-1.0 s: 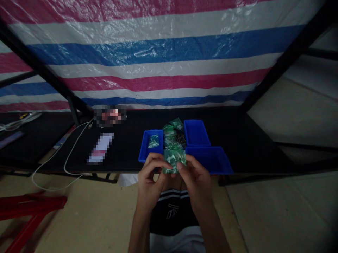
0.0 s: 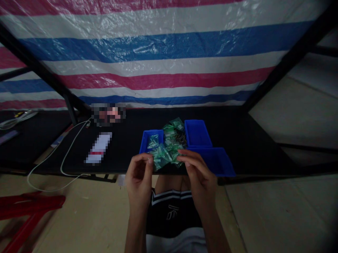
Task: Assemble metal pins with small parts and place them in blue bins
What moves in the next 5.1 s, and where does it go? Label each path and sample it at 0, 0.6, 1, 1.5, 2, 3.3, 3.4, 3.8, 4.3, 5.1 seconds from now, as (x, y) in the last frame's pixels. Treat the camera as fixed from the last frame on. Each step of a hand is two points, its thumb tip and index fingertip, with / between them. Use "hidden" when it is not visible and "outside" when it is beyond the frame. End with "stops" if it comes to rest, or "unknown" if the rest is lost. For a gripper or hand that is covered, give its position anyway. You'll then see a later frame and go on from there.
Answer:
small green plastic parts bag: (163, 157) (153, 146) stops
small green plastic parts bag: (177, 124) (177, 124) (177, 124) (175, 127) (170, 128) (174, 162) (174, 161) (166, 156) (167, 151) (179, 149)
left hand: (152, 159)/(150, 157) (142, 156)/(145, 154) (141, 156)/(145, 155) (146, 157)/(150, 156) (148, 157)/(151, 154) (167, 160)/(167, 170) (165, 160)/(166, 169) (158, 156)/(161, 168) (159, 154)/(162, 159) (170, 147)/(170, 154)
right hand: (188, 162)/(178, 160) (186, 155)/(180, 153) (181, 127)/(178, 122) (178, 129)/(174, 126) (177, 125)/(175, 125) (182, 156)/(185, 166) (183, 155)/(185, 166) (175, 149)/(178, 162) (174, 143)/(177, 156) (188, 142)/(187, 154)

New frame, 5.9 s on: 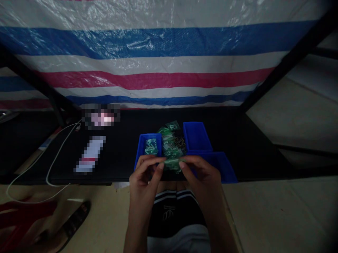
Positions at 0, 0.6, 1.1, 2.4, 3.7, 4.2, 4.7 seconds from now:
small green plastic parts bag: (172, 164) (170, 165) (170, 162) (151, 150) stops
small green plastic parts bag: (172, 126) (172, 126) (172, 126) (171, 126) (173, 163) (169, 168) (164, 167)
left hand: (165, 164)/(163, 160) (166, 165)/(164, 163) (166, 166)/(162, 157) (137, 159)/(141, 158) (163, 161)/(162, 170) (158, 165)/(159, 174) (153, 165)/(156, 168)
right hand: (180, 164)/(179, 161) (182, 166)/(176, 171) (183, 162)/(176, 163) (175, 130)/(171, 124) unknown

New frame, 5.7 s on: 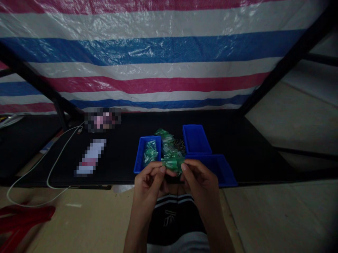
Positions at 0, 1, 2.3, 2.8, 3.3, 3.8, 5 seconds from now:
small green plastic parts bag: (173, 165) (172, 172) (150, 153) stops
small green plastic parts bag: (163, 134) (163, 134) (163, 132) (164, 132) (171, 145) (175, 165) (170, 172)
left hand: (167, 167)/(168, 168) (158, 167)/(164, 168) (144, 162)/(147, 159) (143, 162)/(146, 160) (156, 162)/(159, 159) (169, 168)/(169, 170) (165, 170)/(160, 184)
right hand: (182, 165)/(179, 165) (189, 167)/(177, 168) (164, 126)/(168, 126) (162, 129)/(164, 130) (178, 141)/(177, 137) (181, 166)/(181, 168) (176, 168)/(176, 172)

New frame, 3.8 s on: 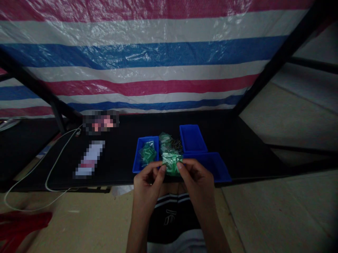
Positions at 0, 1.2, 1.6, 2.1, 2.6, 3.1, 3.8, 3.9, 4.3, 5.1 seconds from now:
small green plastic parts bag: (172, 163) (166, 170) (166, 167) (168, 164) (168, 164) (166, 165) (146, 154) stops
left hand: (166, 166)/(166, 168) (162, 168)/(158, 181) (159, 167)/(159, 170) (163, 169)/(154, 153) (162, 169)/(161, 172) (159, 168)/(159, 170) (141, 162)/(142, 157) (146, 163)/(146, 154) (142, 163)/(147, 160) (146, 163)/(149, 162)
right hand: (177, 164)/(178, 166) (173, 165)/(173, 170) (174, 165)/(172, 166) (176, 165)/(179, 152) (174, 166)/(173, 164) (171, 166)/(171, 167) (183, 162)/(177, 162) (185, 161)/(178, 162) (182, 153)/(179, 150) (170, 140)/(164, 139)

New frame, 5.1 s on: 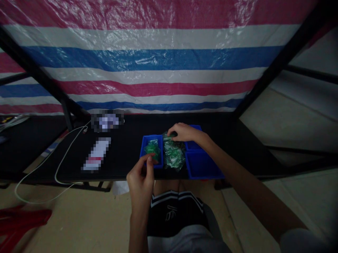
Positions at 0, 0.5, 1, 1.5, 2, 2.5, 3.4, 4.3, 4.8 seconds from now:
small green plastic parts bag: (170, 138) (171, 150) (172, 163) (175, 160) (175, 163) (172, 161) (154, 148) stops
left hand: (153, 157)/(155, 157) (159, 157)/(160, 152) (167, 161)/(166, 172) (168, 161)/(160, 147) (164, 160)/(168, 161) (167, 161)/(164, 155) (146, 159)/(149, 156) (151, 158)/(153, 158) (150, 158)/(152, 157)
right hand: (174, 139)/(167, 138) (176, 146)/(176, 145) (178, 160)/(177, 162) (180, 162)/(183, 149) (184, 163)/(180, 163) (178, 162)/(178, 152) (181, 158)/(177, 154) (187, 150)/(182, 148) (167, 132)/(166, 130)

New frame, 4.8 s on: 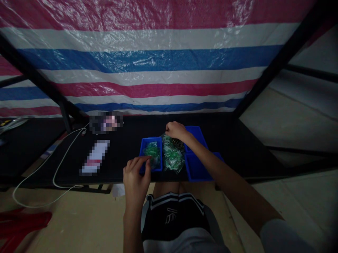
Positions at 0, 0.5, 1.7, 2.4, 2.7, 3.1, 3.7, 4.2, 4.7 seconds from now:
small green plastic parts bag: (167, 138) (167, 136) (174, 165) (174, 164) (172, 163) (159, 154) (153, 153) stops
left hand: (149, 161)/(151, 159) (143, 162)/(139, 151) (166, 162)/(166, 164) (169, 166)/(169, 164) (165, 166)/(169, 169) (153, 161)/(156, 157) (147, 162)/(150, 155) (145, 161)/(149, 158) (148, 161)/(150, 157)
right hand: (166, 133)/(166, 131) (168, 130)/(166, 130) (185, 161)/(181, 161) (181, 162)/(180, 161) (181, 165)/(179, 167) (181, 163)/(174, 162) (187, 159)/(181, 159) (179, 144)/(175, 142) (168, 144)/(166, 139)

